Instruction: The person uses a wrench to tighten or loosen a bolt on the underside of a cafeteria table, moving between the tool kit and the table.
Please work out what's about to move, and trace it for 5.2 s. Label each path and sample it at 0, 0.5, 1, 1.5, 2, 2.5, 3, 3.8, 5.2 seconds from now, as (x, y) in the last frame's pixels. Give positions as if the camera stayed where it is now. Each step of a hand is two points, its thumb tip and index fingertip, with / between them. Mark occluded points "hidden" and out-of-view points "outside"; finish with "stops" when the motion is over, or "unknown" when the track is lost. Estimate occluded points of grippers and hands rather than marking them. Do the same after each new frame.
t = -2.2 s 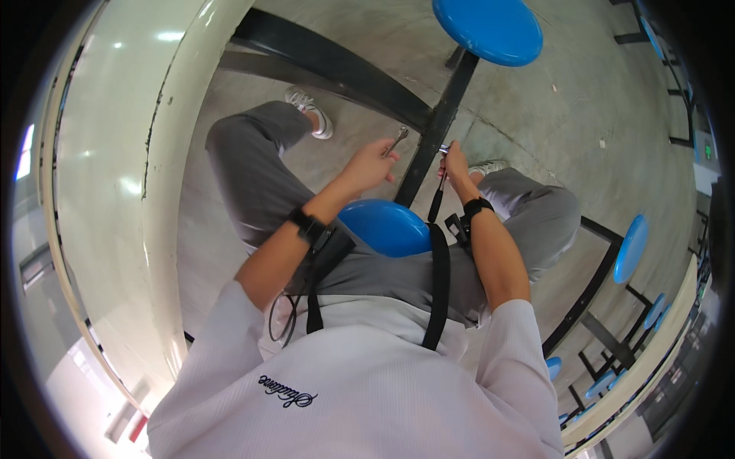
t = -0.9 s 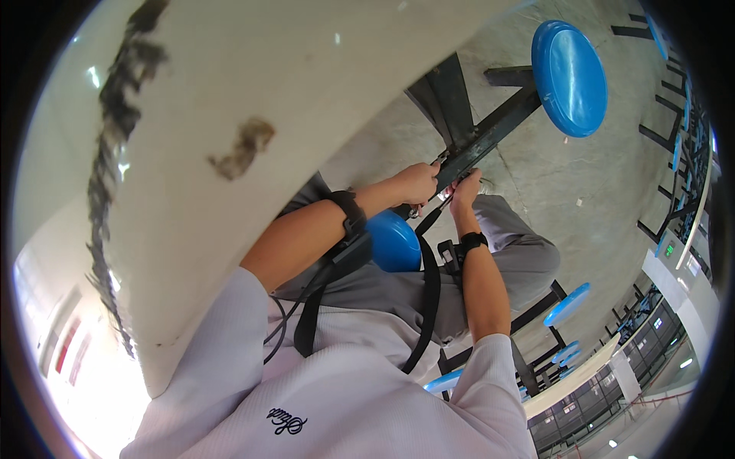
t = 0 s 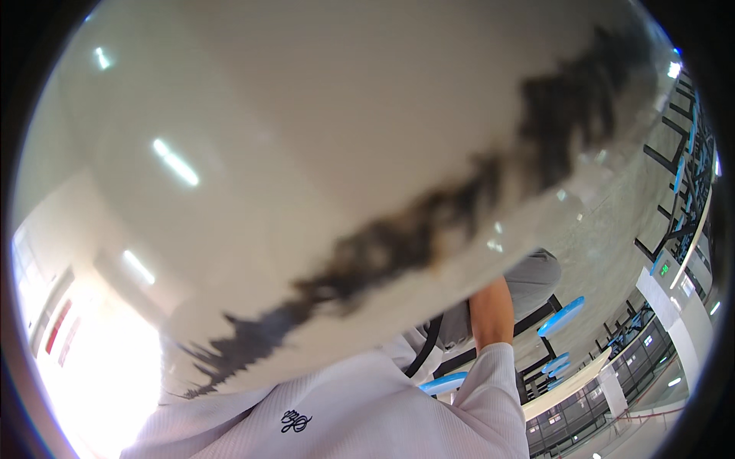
silver combination wrench: hidden hidden hidden hidden (479, 183) (463, 181) (461, 164) (458, 137) (458, 135)
black-handled ratchet wrench: hidden hidden hidden hidden (446, 211) (446, 206) (443, 202) (442, 198) (432, 181)
left hand: (469, 185)/(468, 192) (472, 186)/(469, 193) (475, 185)/(469, 193) (480, 185)/(475, 193) (480, 171)/(472, 182) (461, 206)/(455, 172) (458, 154)/(442, 154) (465, 146)/(460, 141) (465, 148)/(456, 145)
right hand: (485, 178)/(471, 180) (484, 183)/(471, 179) (478, 182)/(466, 182) (477, 182)/(470, 183) (481, 174)/(470, 183) (482, 169)/(468, 175) (476, 168)/(464, 175) (475, 167)/(459, 173) (466, 162)/(452, 162)

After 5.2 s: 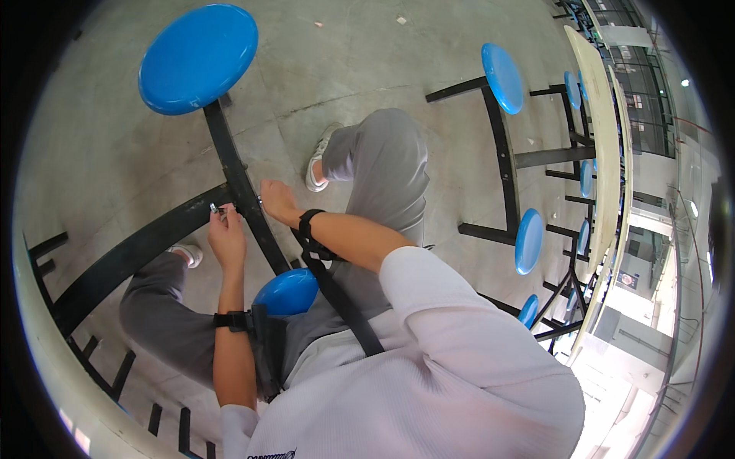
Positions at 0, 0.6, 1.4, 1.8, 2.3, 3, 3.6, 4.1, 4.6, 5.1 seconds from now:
silver combination wrench: (220, 212) (217, 226) (224, 212) (201, 219) (196, 234) (294, 311) (333, 331) (389, 380) (398, 402) (356, 437)
black-handled ratchet wrench: (279, 218) (274, 229) (285, 223) (307, 198) (288, 187) (328, 249) (382, 183) (371, 350) (395, 437) (424, 406)
left hand: (231, 208)/(232, 210) (225, 217)/(228, 219) (232, 211)/(234, 213) (203, 219)/(206, 215) (201, 232)/(209, 225) (289, 307)/(301, 306) (329, 331)/(331, 322) (383, 389)/(387, 370) (408, 403)/(411, 397) (412, 410)/(405, 404)
right hand: (265, 183)/(267, 193) (260, 194)/(261, 203) (264, 185)/(266, 193) (281, 167)/(284, 177) (257, 162)/(261, 171) (307, 238)/(313, 240) (310, 176)/(324, 182) (326, 354)/(345, 347) (380, 442)/(374, 438) (351, 442)/(349, 439)

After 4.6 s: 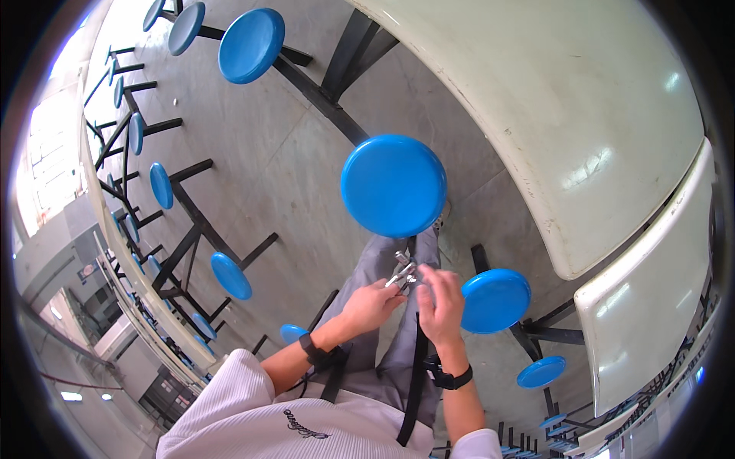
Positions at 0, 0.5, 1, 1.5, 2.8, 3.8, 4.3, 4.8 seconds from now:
silver combination wrench: (401, 275) (441, 218) (376, 125) (353, 121) (357, 128) (371, 129) (365, 165) (369, 254)
black-handled ratchet wrench: (413, 279) (349, 252) (343, 232) (327, 235) (329, 231) (325, 223) (295, 199) (254, 295)
left hand: (406, 303)/(401, 302) (372, 258)/(377, 251) (351, 213)/(356, 214) (337, 223)/(341, 222) (340, 219)/(345, 219) (335, 211)/(341, 211) (305, 188)/(310, 187) (264, 273)/(270, 274)
right hand: (436, 280)/(438, 269) (456, 235)/(459, 241) (388, 141)/(388, 133) (356, 132)/(360, 126) (362, 141)/(363, 133) (383, 133)/(379, 129) (365, 173)/(358, 178) (368, 250)/(372, 252)

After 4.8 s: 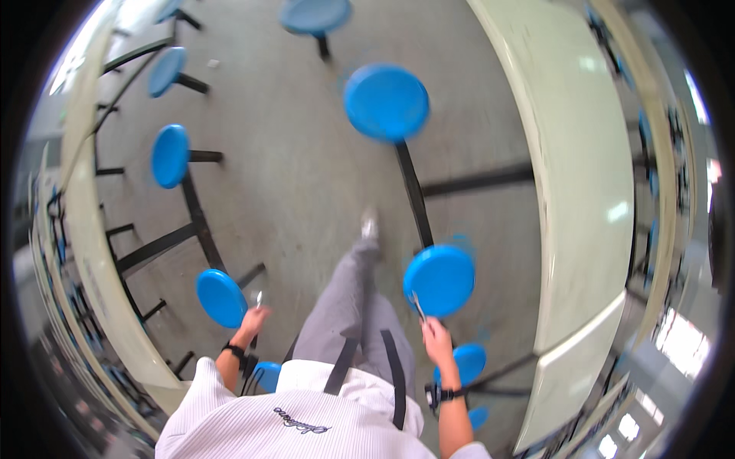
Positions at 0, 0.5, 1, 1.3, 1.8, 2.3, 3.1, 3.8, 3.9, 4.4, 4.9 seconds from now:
silver combination wrench: (423, 314) (458, 311) (423, 203) (364, 65) outside outside outside hidden hidden hidden hidden
black-handled ratchet wrench: (256, 319) (277, 354) (205, 196) (192, 196) (195, 171) (162, 50) outside hidden hidden outside outside
left hand: (274, 299)/(278, 301) (274, 341)/(276, 342) (213, 190)/(219, 193) (199, 174)/(205, 177) (204, 165)/(207, 170) (170, 38)/(174, 40) (171, 7)/(172, 10) unknown
right hand: (425, 312)/(423, 313) (456, 318)/(456, 322) (430, 215)/(435, 203) (394, 182)/(402, 181) outside outside outside outside outside unknown

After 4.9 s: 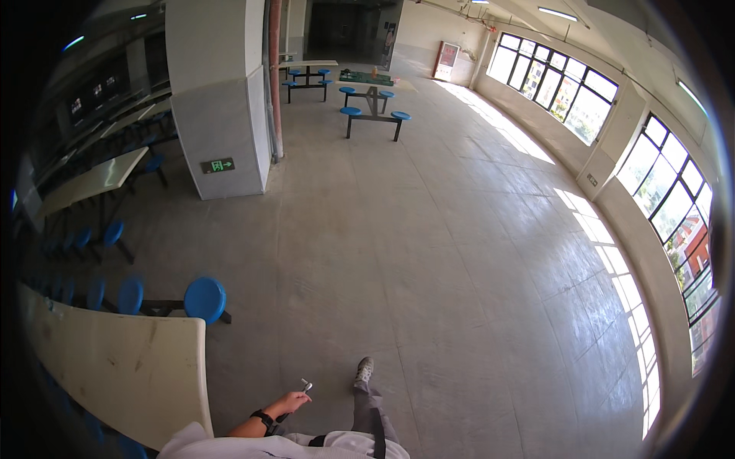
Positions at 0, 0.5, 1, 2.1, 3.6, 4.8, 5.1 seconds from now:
silver combination wrench: (414, 415) (414, 307) (407, 249) (392, 115) (391, 88) (377, 90) (377, 89)
black-handled ratchet wrench: (299, 398) (254, 388) (288, 275) (316, 162) (362, 88) stops
left hand: (306, 397)/(310, 400) (270, 393)/(265, 393) (295, 273)/(296, 276) (323, 161)/(323, 164) (362, 89)/(363, 88) (368, 89)/(368, 87) (368, 89)/(368, 87)
right hand: (411, 454)/(410, 455) (417, 308)/(415, 314) (407, 249)/(405, 255) (395, 115)/(395, 115) (391, 87)/(392, 88) (375, 89)/(377, 90) (376, 89)/(378, 90)

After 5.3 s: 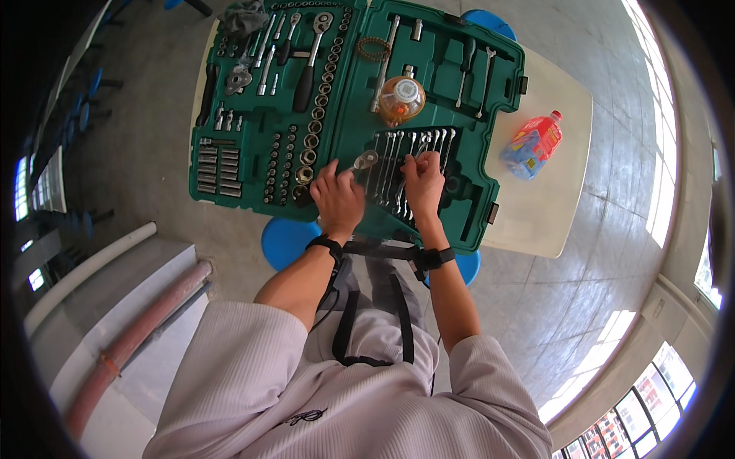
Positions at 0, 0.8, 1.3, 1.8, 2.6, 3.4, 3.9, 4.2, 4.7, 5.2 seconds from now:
silver combination wrench: (418, 158) (406, 169) (408, 176) (405, 170) (399, 172) stops
right hand: (412, 159)/(420, 166) (408, 162)/(423, 155) (406, 175)/(424, 162) (404, 170)/(416, 159) (396, 193)/(408, 162) (414, 150)/(422, 150) (414, 146)/(422, 135) (415, 140)/(422, 136) (411, 133)/(424, 135) (414, 129)/(424, 126)

